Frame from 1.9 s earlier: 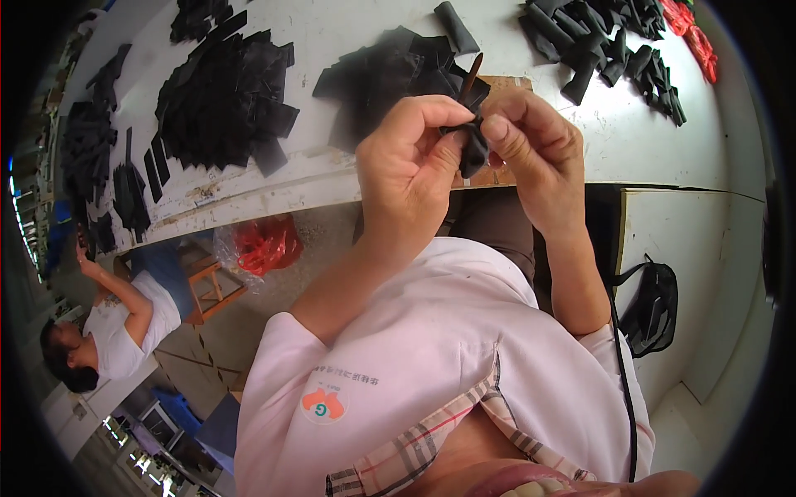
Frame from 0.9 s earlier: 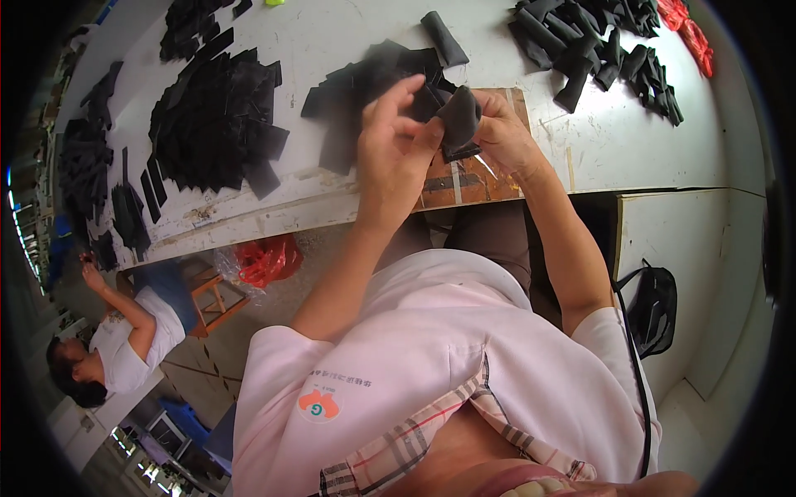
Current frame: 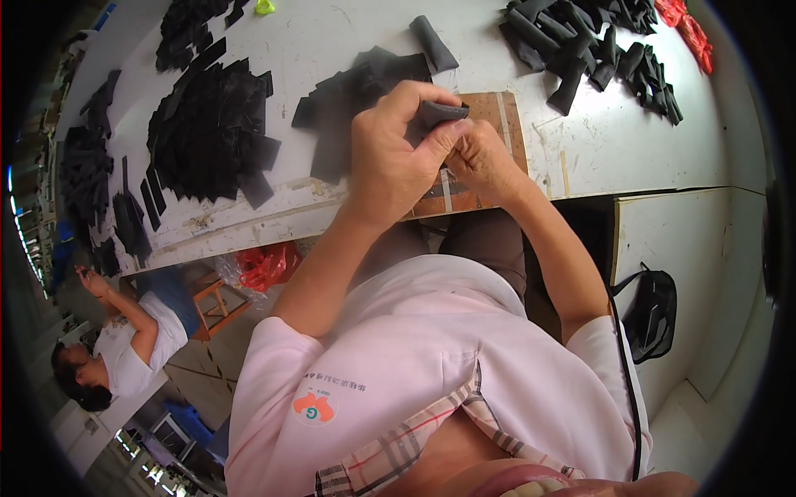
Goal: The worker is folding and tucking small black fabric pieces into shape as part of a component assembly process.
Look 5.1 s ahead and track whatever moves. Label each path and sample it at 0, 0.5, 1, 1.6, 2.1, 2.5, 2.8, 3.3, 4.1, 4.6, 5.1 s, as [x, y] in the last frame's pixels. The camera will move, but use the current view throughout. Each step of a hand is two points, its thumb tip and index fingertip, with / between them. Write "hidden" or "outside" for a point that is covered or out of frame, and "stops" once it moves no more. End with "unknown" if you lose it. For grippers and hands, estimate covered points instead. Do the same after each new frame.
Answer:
black fabric sleeve: [438, 116] [409, 128] hidden hidden hidden hidden hidden hidden hidden hidden hidden
black fabric sleeve: hidden hidden [445, 117] [449, 114] [477, 138] [488, 186] [462, 204] [433, 225] [417, 202] [428, 266] [417, 112]
left hand: [459, 127]/[452, 108] [359, 110]/[380, 103] [451, 170]/[439, 153] [441, 156]/[441, 154] [469, 140]/[474, 138] [464, 182]/[455, 175] [428, 204]/[428, 207] [418, 215]/[422, 210] [418, 211]/[416, 193] [433, 263]/[453, 216] [379, 98]/[405, 78]
right hand: [434, 160]/[436, 154] [420, 167]/[445, 152] [534, 23]/[500, 41] [444, 102]/[462, 91] [492, 159]/[484, 161] [463, 208]/[464, 202] [464, 203]/[476, 204] [449, 229]/[452, 212] [438, 204]/[438, 209] [454, 207]/[445, 217] [438, 72]/[442, 108]

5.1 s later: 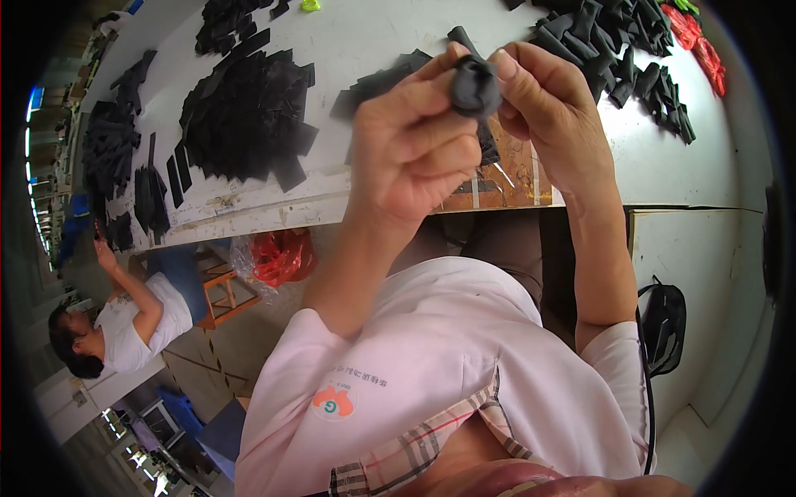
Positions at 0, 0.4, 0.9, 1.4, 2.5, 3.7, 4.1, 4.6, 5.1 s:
black fabric sleeve: [475, 88] [486, 93] [467, 119] [465, 97] [471, 109] hidden hidden hidden hidden
black fabric sleeve: hidden hidden hidden hidden hidden [345, 97] [404, 136] [464, 164] [463, 170]
left hand: [442, 75]/[465, 62] [449, 89]/[463, 73] [444, 112]/[449, 99] [453, 107]/[447, 100] [490, 121]/[486, 114] [337, 97]/[327, 93] [368, 142]/[371, 135] [406, 195]/[409, 178] [426, 191]/[429, 179]
right hand: [491, 61]/[489, 94] [485, 69]/[485, 101] [469, 94]/[475, 124] [469, 124]/[488, 107] [471, 138]/[469, 127] [550, 70]/[517, 85] [460, 160]/[430, 190] [454, 156]/[448, 152] [457, 161]/[451, 156]

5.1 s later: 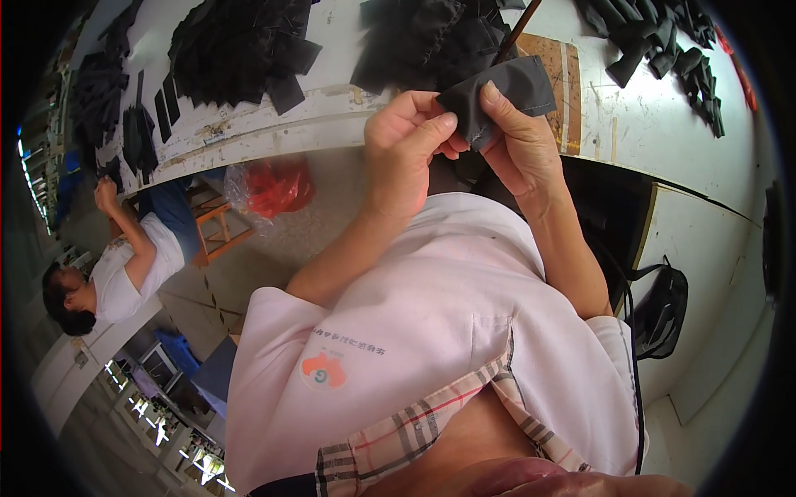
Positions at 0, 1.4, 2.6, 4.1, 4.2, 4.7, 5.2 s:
black fabric sleeve: [495, 97] [468, 110] [478, 124] [533, 29] [534, 8] [531, 0] outside
left hand: [449, 114]/[453, 101] [454, 112]/[453, 98] [451, 132]/[457, 73] [493, 21]/[497, 9] [505, 4]/outside [516, 9]/[502, 6] outside/[496, 1]
right hand: [489, 86]/[480, 80] [478, 120]/[482, 106] [502, 110]/[500, 128] [542, 37]/[529, 33] [557, 28]/[543, 21] [540, 12]/[515, 10] [507, 10]/[484, 11]

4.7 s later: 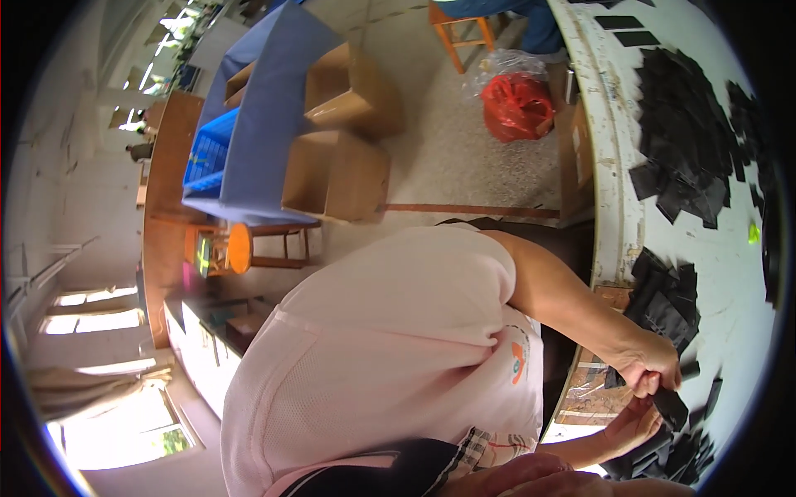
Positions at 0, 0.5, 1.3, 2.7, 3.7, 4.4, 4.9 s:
black fabric sleeve: [669, 406] [676, 401] [659, 408] [655, 399] hidden hidden hidden
black fabric sleeve: hidden hidden hidden hidden hidden [672, 308] [647, 359]
left hand: [669, 399]/[673, 390] [675, 400]/[677, 388] [656, 404]/[655, 400] [648, 420]/[654, 416] [672, 312]/[682, 296] [672, 304]/[673, 299] [659, 327]/[659, 325]
right hand: [659, 408]/[663, 388] [666, 385]/[668, 366] [662, 380]/[667, 364] [636, 379]/[628, 380] [671, 482]/[671, 457] [631, 370]/[612, 357] [645, 359]/[634, 351]

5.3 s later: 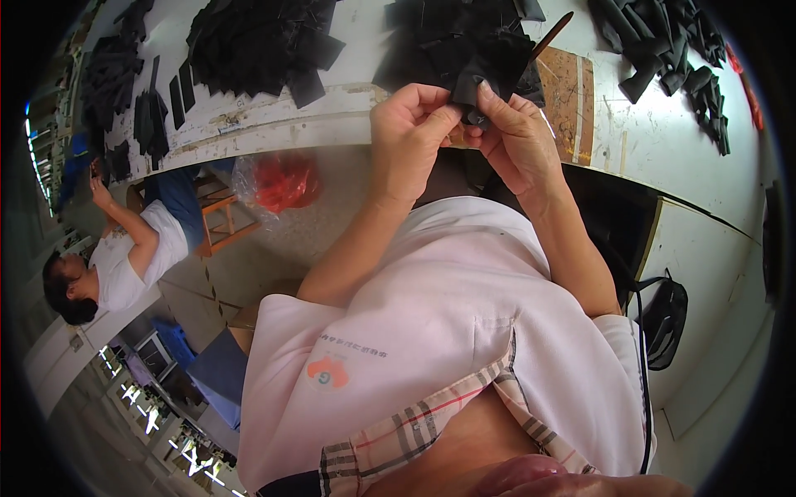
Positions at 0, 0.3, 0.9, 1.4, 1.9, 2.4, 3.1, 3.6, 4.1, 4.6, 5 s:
black fabric sleeve: [476, 89] [485, 92] [490, 114] [494, 114] [524, 86] [520, 48] [544, 43] [550, 44] [521, 41] [558, 55] [520, 52]
left hand: [461, 107]/[459, 98] [464, 109]/[463, 107] [486, 108]/[479, 83] [476, 110]/[479, 90] [514, 72]/[516, 61] [493, 24]/[516, 23] [530, 19]/[539, 20] [529, 18]/[537, 4] [553, 43]/[549, 28] [558, 25]/[559, 24] [491, 6]/[502, 10]
right hand: [483, 85]/[477, 105] [514, 117]/[522, 127] [502, 116]/[505, 111] [509, 103]/[507, 122] [542, 72]/[542, 80] [536, 38]/[537, 69] [515, 83]/[538, 38] [522, 66]/[547, 60] [513, 83]/[523, 77] [521, 70]/[527, 78] [508, 87]/[536, 90]

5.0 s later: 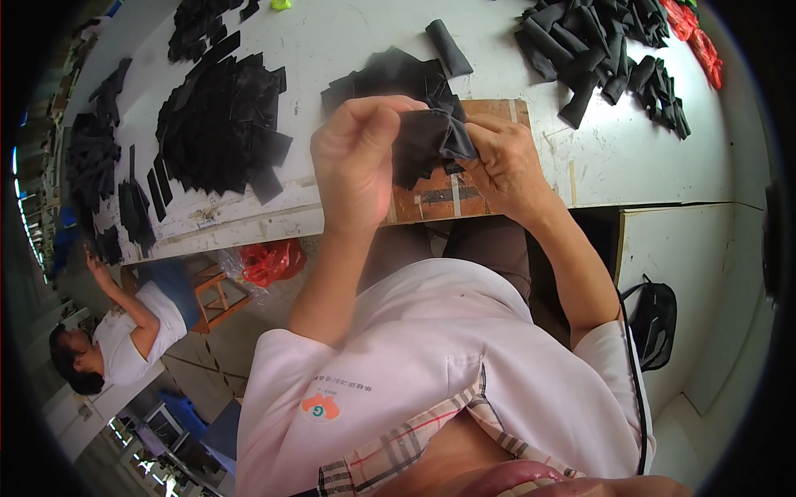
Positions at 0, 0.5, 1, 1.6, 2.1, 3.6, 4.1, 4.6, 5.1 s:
black fabric sleeve: hidden hidden [381, 152] [425, 178] [427, 184] [441, 181] [435, 191] [426, 193] [415, 193]
left hand: [389, 108]/[404, 105] [397, 64]/[376, 59] [328, 116]/[323, 110] [392, 203]/[396, 195] [409, 196]/[414, 195] [423, 205]/[427, 202] [411, 198]/[414, 195] [425, 208]/[421, 205] [405, 208]/[403, 184]
right hand: [434, 165]/[463, 159] [566, 60]/[522, 74] [422, 179]/[412, 189] [413, 186]/[425, 193] [454, 194]/[444, 182] [447, 201]/[459, 186] [444, 208]/[450, 197] [425, 206]/[428, 194] [428, 199]/[424, 199]

